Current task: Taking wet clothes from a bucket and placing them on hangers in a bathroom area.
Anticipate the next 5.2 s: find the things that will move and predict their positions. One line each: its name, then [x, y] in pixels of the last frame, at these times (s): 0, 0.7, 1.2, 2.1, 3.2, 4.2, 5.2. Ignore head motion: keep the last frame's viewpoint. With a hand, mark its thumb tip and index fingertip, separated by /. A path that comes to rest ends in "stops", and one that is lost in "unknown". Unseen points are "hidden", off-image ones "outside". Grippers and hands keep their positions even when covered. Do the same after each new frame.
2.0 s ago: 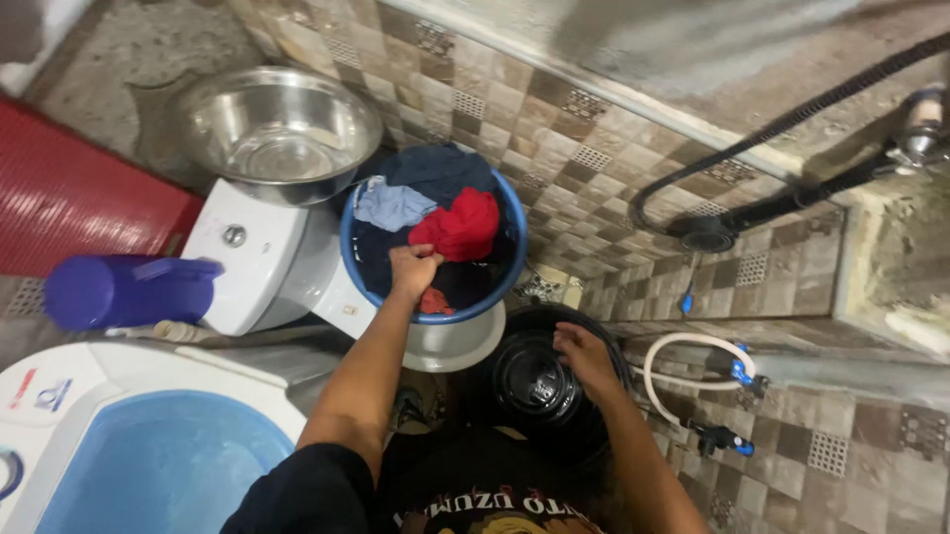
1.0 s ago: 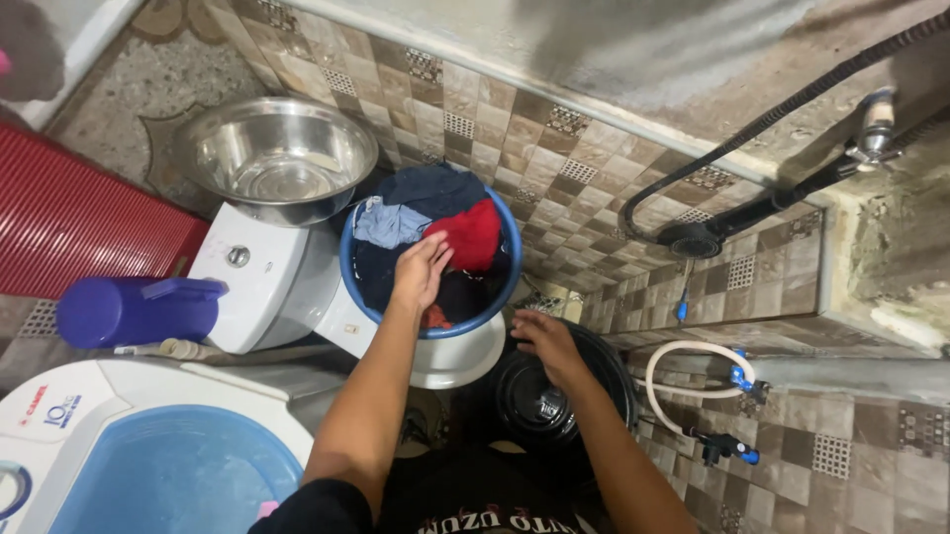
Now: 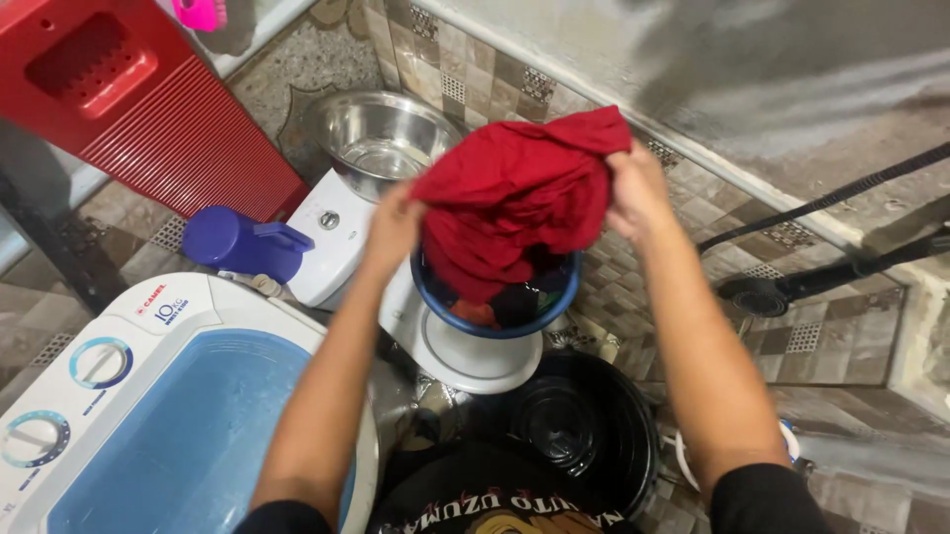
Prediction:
red t-shirt: [512, 196] [511, 163] [555, 195] [489, 280] [555, 255] [519, 228] [533, 229]
left hand: [422, 207]/[424, 188] [369, 109]/[374, 72] [501, 180]/[498, 172] [560, 206]/[555, 205] [552, 228]/[589, 192] [433, 242]/[437, 233] [545, 161]/[551, 170]
right hand: [598, 147]/[587, 129] [681, 122]/[670, 105] [631, 83]/[614, 78] [510, 223]/[511, 210] [527, 243]/[537, 208] [662, 165]/[634, 163] [540, 255]/[551, 235]

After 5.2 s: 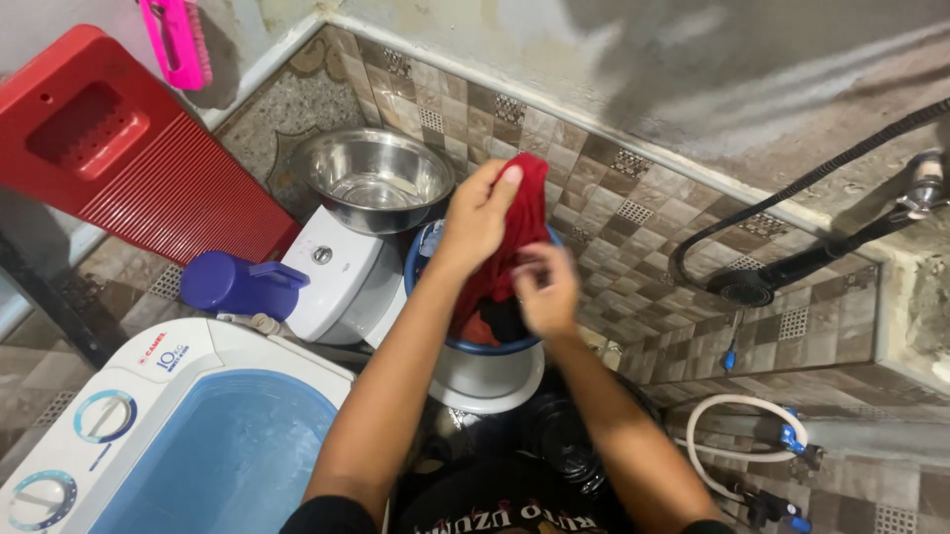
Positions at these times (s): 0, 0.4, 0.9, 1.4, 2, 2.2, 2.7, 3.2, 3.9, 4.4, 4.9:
red t-shirt: [512, 237] [497, 237] [529, 275] [491, 222] [499, 251] [507, 231] [545, 245] [488, 232] [475, 263] [458, 282] [464, 271]
left hand: [516, 173]/[523, 181] [480, 158]/[497, 165] [520, 278]/[497, 245] [447, 159]/[448, 154] [515, 169]/[520, 156] [475, 190]/[457, 163] [502, 268]/[504, 274] [437, 134]/[447, 117] [464, 181]/[462, 185] [473, 206]/[486, 187] [441, 220]/[442, 209]
right hand: [525, 264]/[533, 243] [495, 260]/[517, 234] [554, 199]/[551, 210] [616, 207]/[621, 202] [474, 271]/[474, 245] [543, 205]/[524, 189] [603, 195]/[564, 174] [572, 260]/[561, 261] [491, 249]/[522, 195] [511, 245]/[507, 236] [519, 237]/[518, 225]

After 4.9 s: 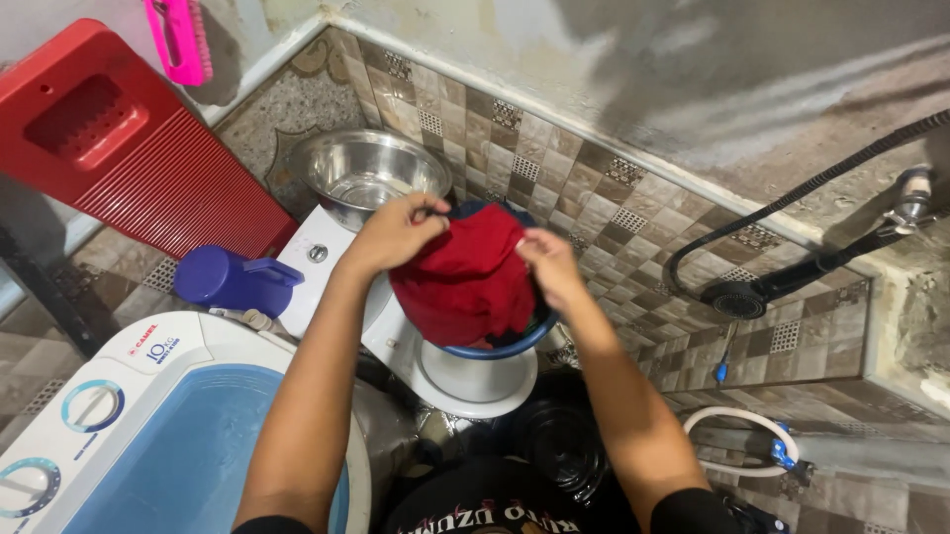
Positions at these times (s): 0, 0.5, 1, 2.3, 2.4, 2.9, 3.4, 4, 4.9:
red t-shirt: [465, 277] [492, 275] [513, 266] [496, 268] [496, 267] [502, 246] [512, 278] [542, 249] [468, 299]
left hand: [443, 226]/[444, 215] [491, 237]/[504, 223] [504, 277]/[498, 249] [440, 186]/[436, 205] [448, 190]/[437, 208] [376, 165]/[377, 185] [519, 176]/[530, 175] [475, 208]/[471, 202] [458, 208]/[464, 201]
right hand: [520, 245]/[519, 234] [532, 234]/[551, 189] [556, 210]/[545, 183] [573, 231]/[581, 224] [578, 227]/[585, 220] [616, 214]/[624, 205] [524, 222]/[522, 214] [664, 138]/[640, 125] [463, 232]/[460, 194]

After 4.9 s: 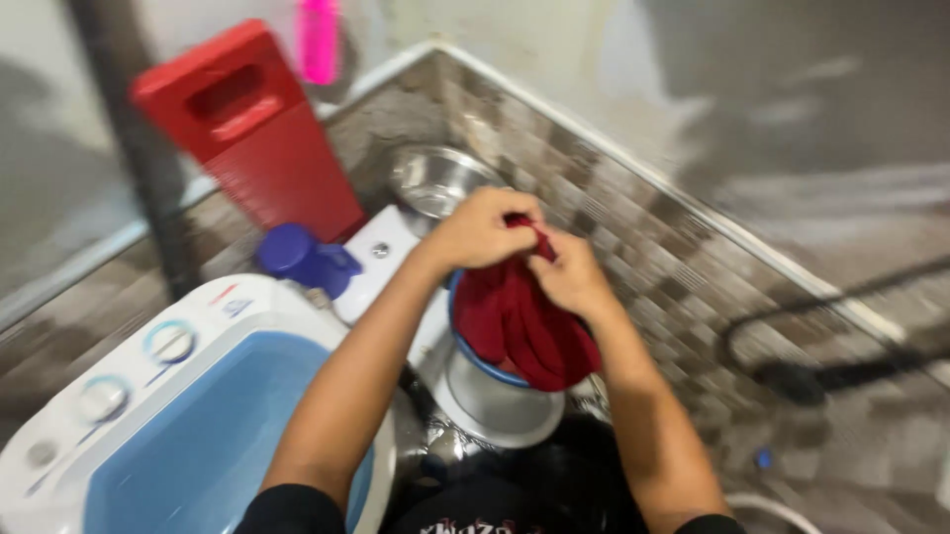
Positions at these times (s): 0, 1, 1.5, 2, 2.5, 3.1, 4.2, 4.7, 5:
red t-shirt: [520, 319] [413, 298] [579, 293] [652, 277] [656, 266] [671, 261] [683, 225] [686, 213] [683, 210]
left hand: [530, 232]/[536, 227] [386, 236]/[375, 213] [595, 210]/[600, 182] [715, 170]/[726, 145] [727, 154]/[735, 130] [740, 136]/[747, 109] [769, 49]/[775, 24] [788, 38]/[794, 13] [780, 34]/[784, 12]
right hand: [527, 256]/[531, 221] [446, 259]/[441, 232] [872, 222]/[865, 216] outside outside outside outside outside outside

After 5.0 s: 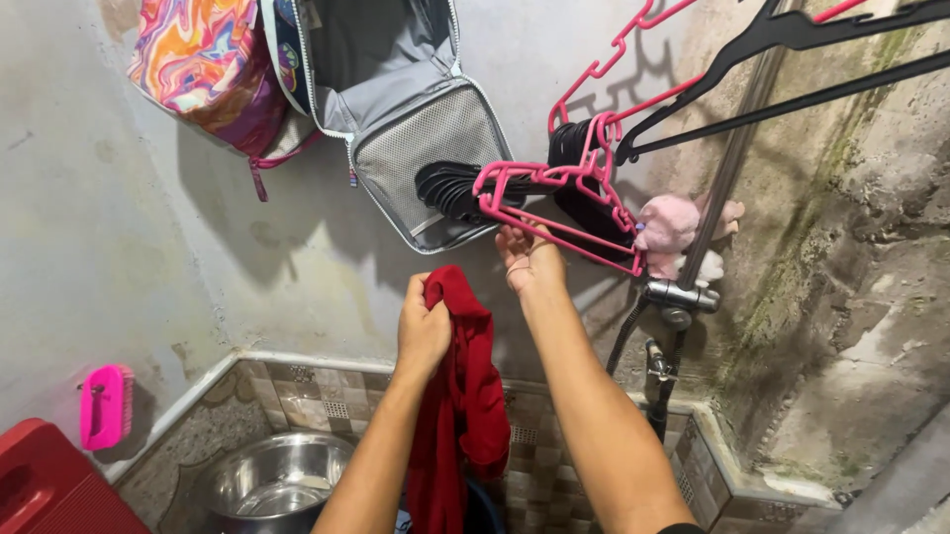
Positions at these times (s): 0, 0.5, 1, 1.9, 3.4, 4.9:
red t-shirt: [463, 393] [466, 398] [457, 407] outside [403, 528] outside
black plastic hanger: hidden [537, 174] [542, 161] [389, 352] [487, 357] [382, 450]
left hand: [450, 287]/[446, 277] [456, 294]/[452, 284] [446, 307]/[443, 296] [298, 487]/[307, 462] [346, 483]/[346, 469] [295, 452]/[308, 444]
right hand: [537, 216]/[526, 220] [536, 188]/[519, 190] [499, 218]/[495, 210] [406, 430]/[392, 416] [480, 435]/[475, 408] [402, 481]/[403, 465]

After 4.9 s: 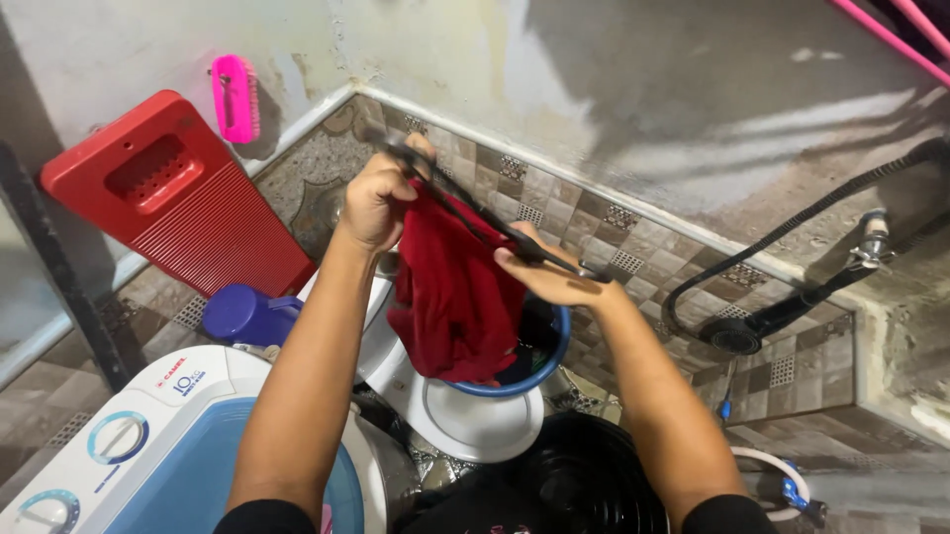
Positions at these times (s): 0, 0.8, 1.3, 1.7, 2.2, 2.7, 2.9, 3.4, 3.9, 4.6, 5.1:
red t-shirt: [453, 289] [467, 284] [478, 295] [489, 301] [478, 213] [421, 301] [415, 311] [362, 297] [391, 291] [413, 290] [355, 305]
black plastic hanger: [487, 220] [535, 205] [555, 211] [548, 225] [548, 137] [433, 175] [389, 186] [373, 151] [383, 150] [381, 118] [346, 93]
left hand: [403, 190]/[417, 186] [389, 191]/[394, 177] [351, 198]/[357, 192] [395, 192]/[393, 185] [565, 272]/[526, 228] [303, 276]/[312, 263] [248, 283]/[260, 267] [218, 261]/[229, 239] [184, 253]/[185, 240] [253, 259]/[260, 263] [229, 246]/[242, 257]
right hand: [500, 255]/[504, 241] [547, 231]/[562, 243] [575, 238]/[580, 244] [575, 234]/[559, 220] [549, 162]/[533, 149] [521, 185]/[522, 155] [506, 195]/[494, 183] [459, 101]/[453, 94] [487, 175]/[482, 171] [483, 121]/[488, 114] [398, 144]/[392, 78]

